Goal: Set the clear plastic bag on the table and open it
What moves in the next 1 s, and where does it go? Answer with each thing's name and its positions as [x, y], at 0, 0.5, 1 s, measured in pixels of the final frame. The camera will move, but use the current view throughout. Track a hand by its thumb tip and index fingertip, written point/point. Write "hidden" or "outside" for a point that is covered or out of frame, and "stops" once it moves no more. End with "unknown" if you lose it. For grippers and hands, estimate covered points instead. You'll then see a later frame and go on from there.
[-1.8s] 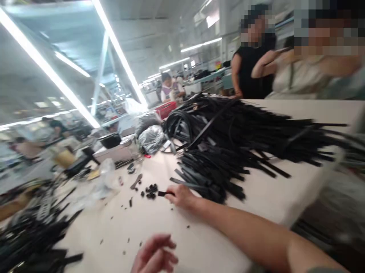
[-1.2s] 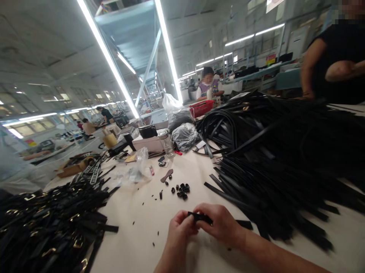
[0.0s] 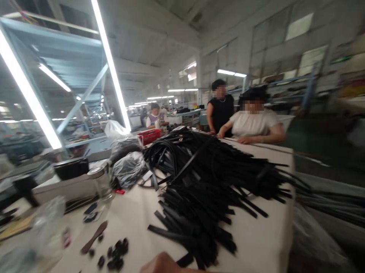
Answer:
black leather strap: [184, 261] [167, 269] outside

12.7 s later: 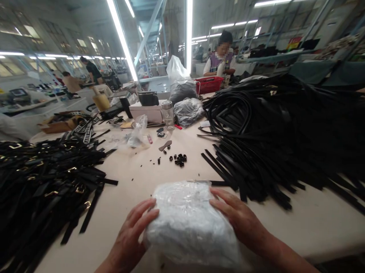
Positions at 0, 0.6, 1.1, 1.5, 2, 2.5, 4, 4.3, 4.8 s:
clear plastic bag with white contents: [188, 224] [185, 225] [186, 226] [185, 217] [189, 197] [176, 189] [204, 229] [204, 220] [198, 221]
left hand: [149, 231]/[157, 217] [149, 240]/[146, 209] [150, 255]/[160, 237] [162, 239]/[171, 236] [168, 180]/[169, 179] [162, 169]/[161, 171] [184, 183]/[183, 190] [197, 174]/[197, 171] [194, 183]/[200, 186]
right hand: [224, 215]/[212, 204] [230, 216]/[222, 195] [227, 241]/[219, 208] [221, 247]/[210, 227] [218, 191]/[214, 186] [199, 190]/[196, 192] [199, 188]/[198, 192] [205, 178]/[203, 180] [205, 177]/[202, 179]

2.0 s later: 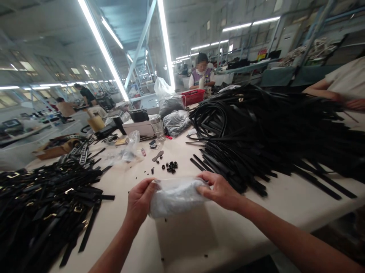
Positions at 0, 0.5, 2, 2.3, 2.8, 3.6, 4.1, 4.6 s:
clear plastic bag with white contents: [177, 196] [165, 190] [190, 222] [192, 215] [189, 218] [193, 218] [199, 220] [197, 219]
left hand: [155, 182]/[157, 183] [151, 174]/[151, 177] [170, 184]/[169, 189] [181, 175]/[182, 173] [182, 184]/[188, 186] [198, 189]/[191, 190] [189, 183]/[186, 186] [194, 184]/[189, 185]
right hand: [198, 186]/[196, 183] [180, 186]/[179, 189] [184, 186]/[183, 190] [190, 178]/[189, 181] [192, 178]/[190, 180] [193, 178]/[190, 179] [195, 187]/[187, 183] [195, 181]/[193, 182]

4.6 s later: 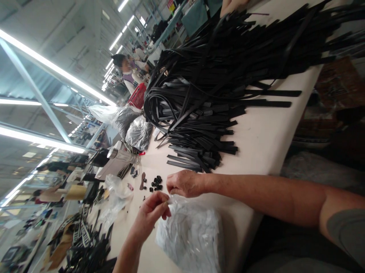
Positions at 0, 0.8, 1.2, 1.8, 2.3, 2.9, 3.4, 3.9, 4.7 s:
clear plastic bag with white contents: [190, 234] [192, 236] [194, 239] [195, 241] [198, 247] [196, 243] [197, 247] [198, 245] [200, 248]
left hand: [168, 202]/[166, 204] [173, 204]/[172, 213] [172, 212]/[170, 217] [180, 212]/[180, 216] [176, 225]/[177, 232] [176, 232]/[178, 240] [172, 228]/[175, 234] [188, 238]/[185, 236] [183, 229]/[185, 235]
right hand: [172, 192]/[171, 194] [171, 193]/[171, 194] [171, 192]/[171, 193] [174, 193]/[174, 193] [176, 204]/[167, 210] [175, 202]/[173, 205] [187, 217]/[183, 220] [183, 197]/[182, 199] [191, 222]/[187, 225]

